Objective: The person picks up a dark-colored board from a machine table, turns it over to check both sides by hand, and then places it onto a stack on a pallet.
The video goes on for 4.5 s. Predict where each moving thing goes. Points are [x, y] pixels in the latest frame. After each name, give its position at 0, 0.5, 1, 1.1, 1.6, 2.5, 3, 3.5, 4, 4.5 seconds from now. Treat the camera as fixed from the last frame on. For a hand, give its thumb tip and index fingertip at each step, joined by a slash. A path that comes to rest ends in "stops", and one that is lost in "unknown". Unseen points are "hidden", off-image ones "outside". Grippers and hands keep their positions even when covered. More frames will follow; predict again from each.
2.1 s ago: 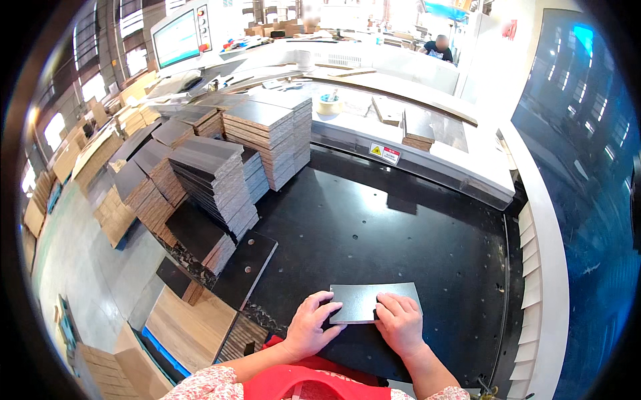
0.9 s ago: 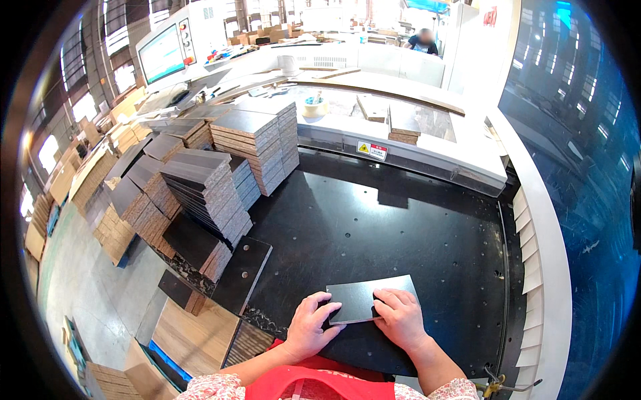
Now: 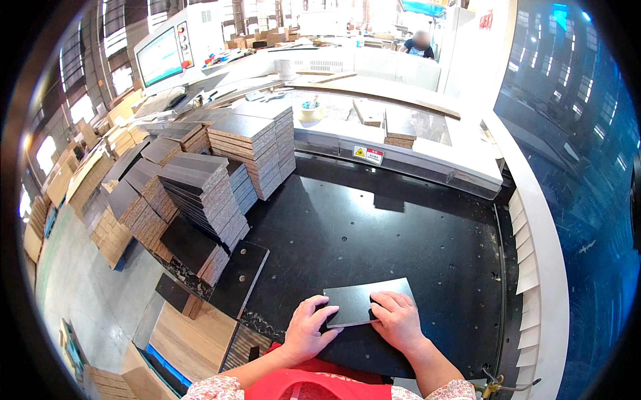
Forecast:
dark laminated board: [368, 302] [369, 301] [368, 302] [368, 301] [368, 302] [367, 302] [368, 301] [365, 304] [368, 303] [410, 289]
dark board with two round holes: hidden hidden hidden hidden hidden hidden [415, 183] [415, 183] [414, 188] [379, 229]
left hand: [338, 329]/[336, 309] [338, 329]/[336, 308] [338, 329]/[336, 309] [337, 330]/[336, 309] [338, 329]/[336, 309] [338, 330]/[336, 308] [337, 320]/[335, 301] [393, 213]/[389, 192] [393, 207]/[389, 185] [347, 241]/[345, 231]

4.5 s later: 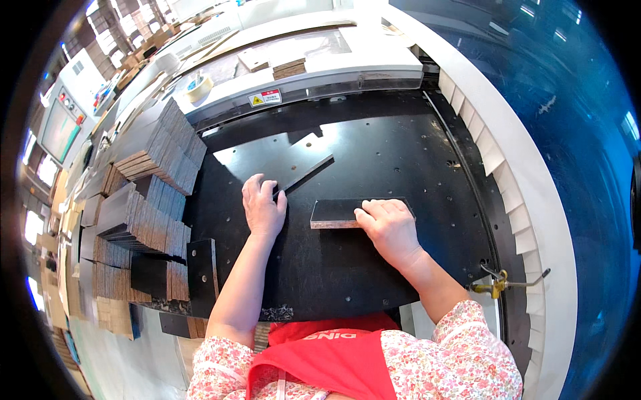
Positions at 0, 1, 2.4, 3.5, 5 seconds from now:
dark laminated board: [359, 213] [343, 214] [411, 89] [411, 91] [404, 85]
left hand: [279, 193]/[272, 184] [282, 194]/[272, 180] [281, 200]/[274, 181] [287, 201]/[277, 184] [302, 199]/[296, 183]
right hand: [363, 224]/[359, 214] [361, 223]/[356, 210] [420, 100]/[426, 101] [394, 101]/[419, 103] [329, 189]/[326, 159]

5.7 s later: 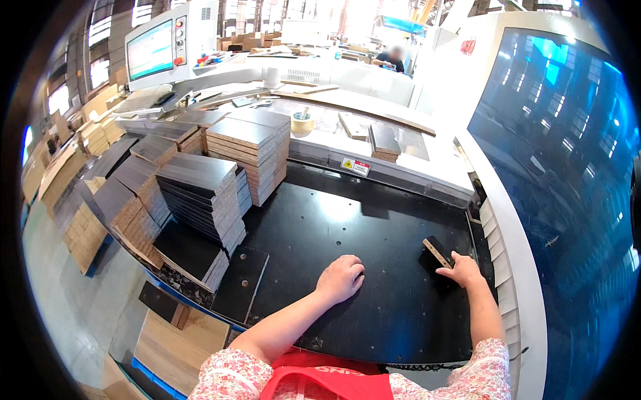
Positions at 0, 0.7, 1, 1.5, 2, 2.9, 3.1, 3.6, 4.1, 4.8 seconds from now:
dark board with two round holes: [437, 260] [460, 253] [458, 254] [474, 245] [469, 252] [474, 251] [480, 230] [474, 233] [478, 230] [454, 235]
right hand: [439, 271]/[453, 261] [474, 256]/[473, 255] [474, 255]/[473, 253] [478, 242]/[485, 238] [474, 250]/[475, 253] [478, 247]/[480, 249] [483, 235]/[494, 233] [471, 241]/[476, 246] [474, 240]/[477, 246] [460, 245]/[464, 244]

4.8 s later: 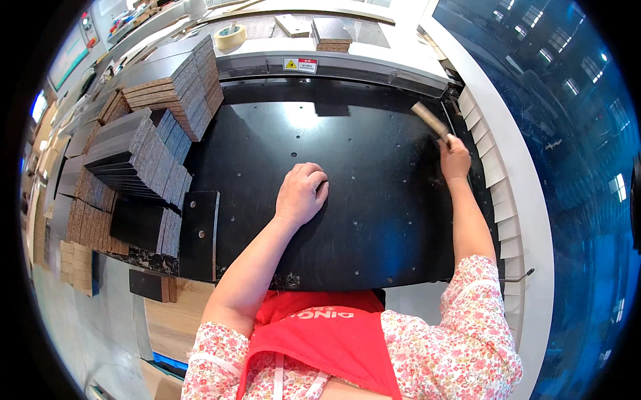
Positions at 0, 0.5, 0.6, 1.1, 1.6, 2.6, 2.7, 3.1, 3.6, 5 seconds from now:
dark board with two round holes: [433, 128] [461, 133] [449, 129] [426, 142] [454, 147] [470, 162] [469, 162] [472, 165] [465, 159] [426, 150]
left hand: [324, 184]/[323, 182] [327, 184]/[325, 182] [326, 184]/[324, 182] [329, 184]/[326, 182] [337, 183]/[334, 181] [350, 185]/[347, 181] [349, 184]/[346, 181] [352, 184]/[348, 181] [349, 183]/[347, 179] [322, 183]/[320, 177]
right hand: [441, 139]/[446, 138] [456, 134]/[455, 136] [452, 132]/[448, 135] [435, 138]/[435, 145] [462, 140]/[458, 144] [463, 163]/[468, 160] [462, 162]/[467, 159] [467, 165]/[472, 161] [459, 156]/[465, 153] [438, 158]/[436, 154]

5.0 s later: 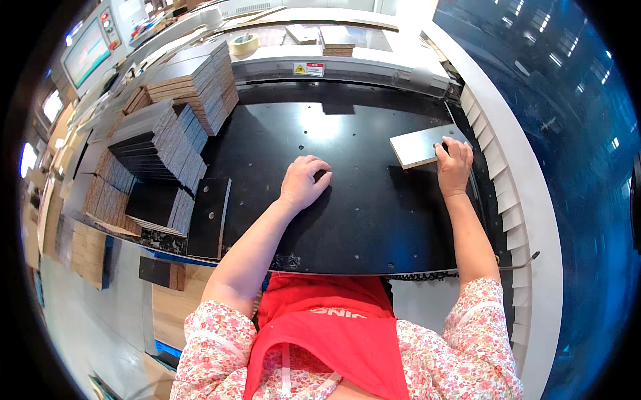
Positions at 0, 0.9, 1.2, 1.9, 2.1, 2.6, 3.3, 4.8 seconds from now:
dark board with two round holes: [428, 146] [283, 182] [206, 214] stops
dark laminated board: [152, 202] [152, 202] [152, 202] [152, 202] [152, 202] [152, 202] [151, 211] [338, 159]
left hand: [327, 175]/[325, 170] [295, 224]/[256, 185] [223, 241]/[188, 224] [234, 252]/[186, 236] [231, 257]/[185, 241] [204, 244]/[158, 241] [157, 241]/[154, 239] [302, 182]/[314, 176]
right hand: [438, 152]/[436, 148] [301, 177]/[298, 175] [303, 187]/[299, 182] [310, 187]/[305, 182] [310, 187]/[305, 182] [308, 189]/[307, 188] [307, 193]/[303, 188] [363, 179]/[371, 152]

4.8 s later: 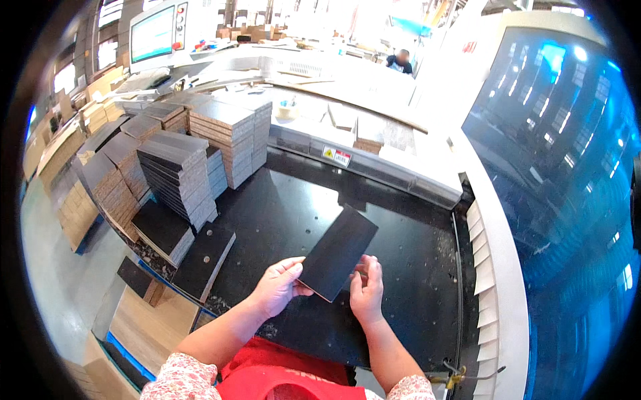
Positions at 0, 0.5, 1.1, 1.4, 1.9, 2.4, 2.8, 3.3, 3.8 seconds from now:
dark laminated board: [338, 253] [381, 241] [343, 258] [352, 264] [349, 262] [350, 235] [355, 229] [335, 256] [352, 247]
left hand: [299, 264]/[311, 260] [329, 244]/[337, 234] [319, 248]/[329, 243] [320, 244]/[339, 250] [322, 248]/[334, 247] [328, 251]/[330, 233] [340, 266]/[335, 237] [319, 246]/[331, 235] [336, 256]/[340, 244]
right hand: [355, 275]/[369, 253] [381, 263]/[383, 259] [355, 281]/[362, 263] [362, 275]/[363, 264] [362, 275]/[366, 258] [374, 262]/[373, 253] [369, 264]/[362, 252] [363, 275]/[346, 270] [373, 270]/[381, 251]

